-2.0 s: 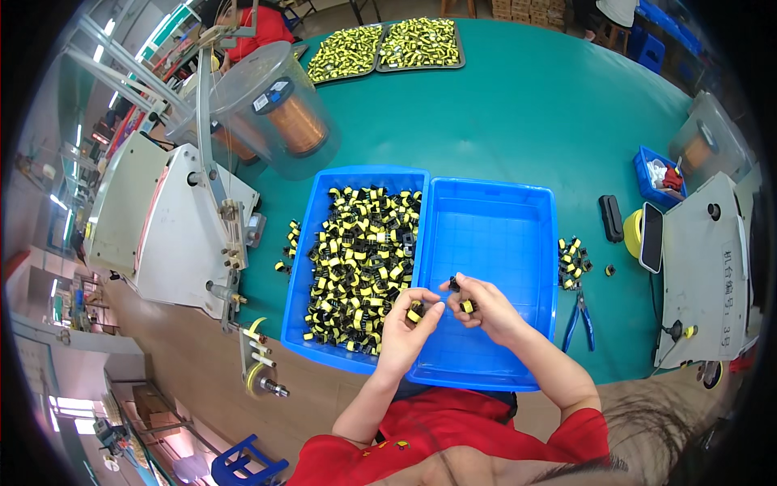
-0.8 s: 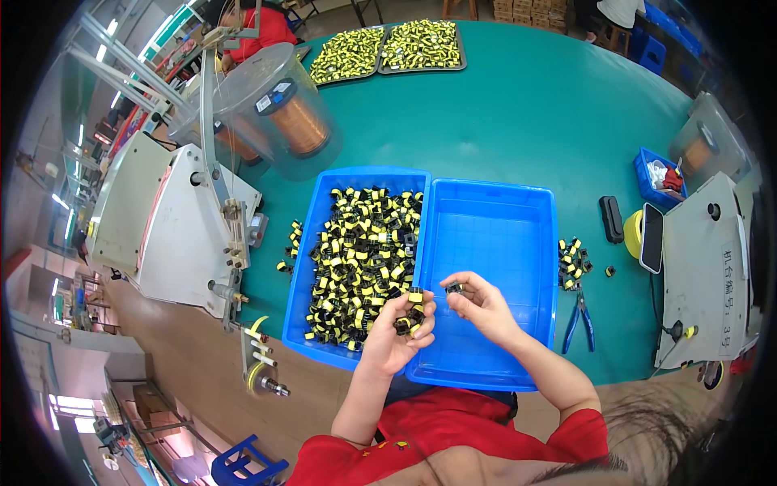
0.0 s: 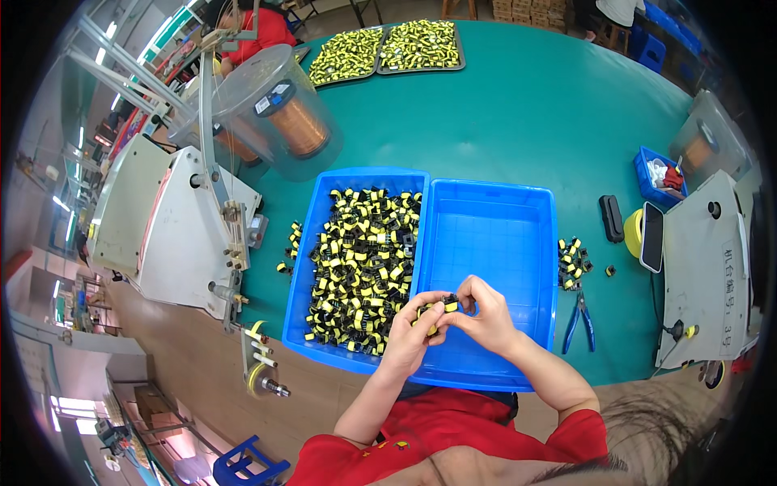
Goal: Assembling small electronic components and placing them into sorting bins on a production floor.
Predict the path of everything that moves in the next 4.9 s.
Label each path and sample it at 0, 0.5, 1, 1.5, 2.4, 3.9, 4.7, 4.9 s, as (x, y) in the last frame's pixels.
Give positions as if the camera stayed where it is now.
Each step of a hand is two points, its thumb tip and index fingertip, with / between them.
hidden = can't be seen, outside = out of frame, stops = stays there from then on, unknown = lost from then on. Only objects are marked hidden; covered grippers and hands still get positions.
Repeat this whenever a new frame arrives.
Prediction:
blue-handled pliers: (580, 316) (580, 316) (580, 316) (580, 316) (529, 269) (319, 205) (299, 256) (297, 300)
handful of yellow-and-black components: (427, 318) (426, 325) (422, 322) (342, 324) hidden hidden hidden hidden
left hand: (437, 304)/(447, 296) (425, 303)/(443, 298) (430, 312)/(440, 297) (348, 321)/(342, 310) (383, 318)/(379, 309) (335, 314)/(320, 299) (338, 302)/(302, 284) (336, 308)/(301, 288)
right hand: (438, 316)/(461, 301) (441, 317)/(451, 298) (442, 320)/(442, 304) (506, 266)/(509, 249) (529, 217)/(524, 218) (320, 193)/(335, 199) (303, 241)/(320, 253) (298, 288)/(312, 292)

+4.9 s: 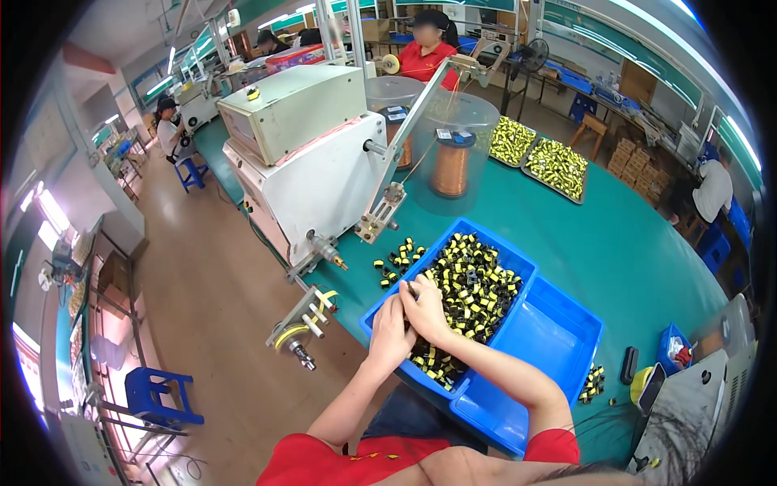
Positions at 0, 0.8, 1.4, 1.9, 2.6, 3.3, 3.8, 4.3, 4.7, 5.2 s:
blue-handled pliers: (412, 293) (465, 303) (495, 291) (520, 248) (507, 246) (522, 244) (503, 248) (458, 300) (461, 321) (553, 270)
left hand: (418, 321)/(403, 288) (435, 345)/(429, 317) (454, 373)/(455, 351) (451, 365)/(456, 353) (420, 348)/(419, 333) (437, 318)/(432, 289) (429, 338)/(432, 325) (420, 344)/(423, 328) (396, 325)/(393, 312) (437, 330)/(435, 312)
right hand: (401, 286)/(406, 296) (447, 292)/(452, 306) (481, 275)/(478, 294) (511, 234)/(506, 251) (500, 232)/(493, 248) (514, 227)/(506, 244) (492, 233)/(490, 250) (442, 289)/(444, 304) (446, 314)/(449, 330) (543, 250)/(532, 263)

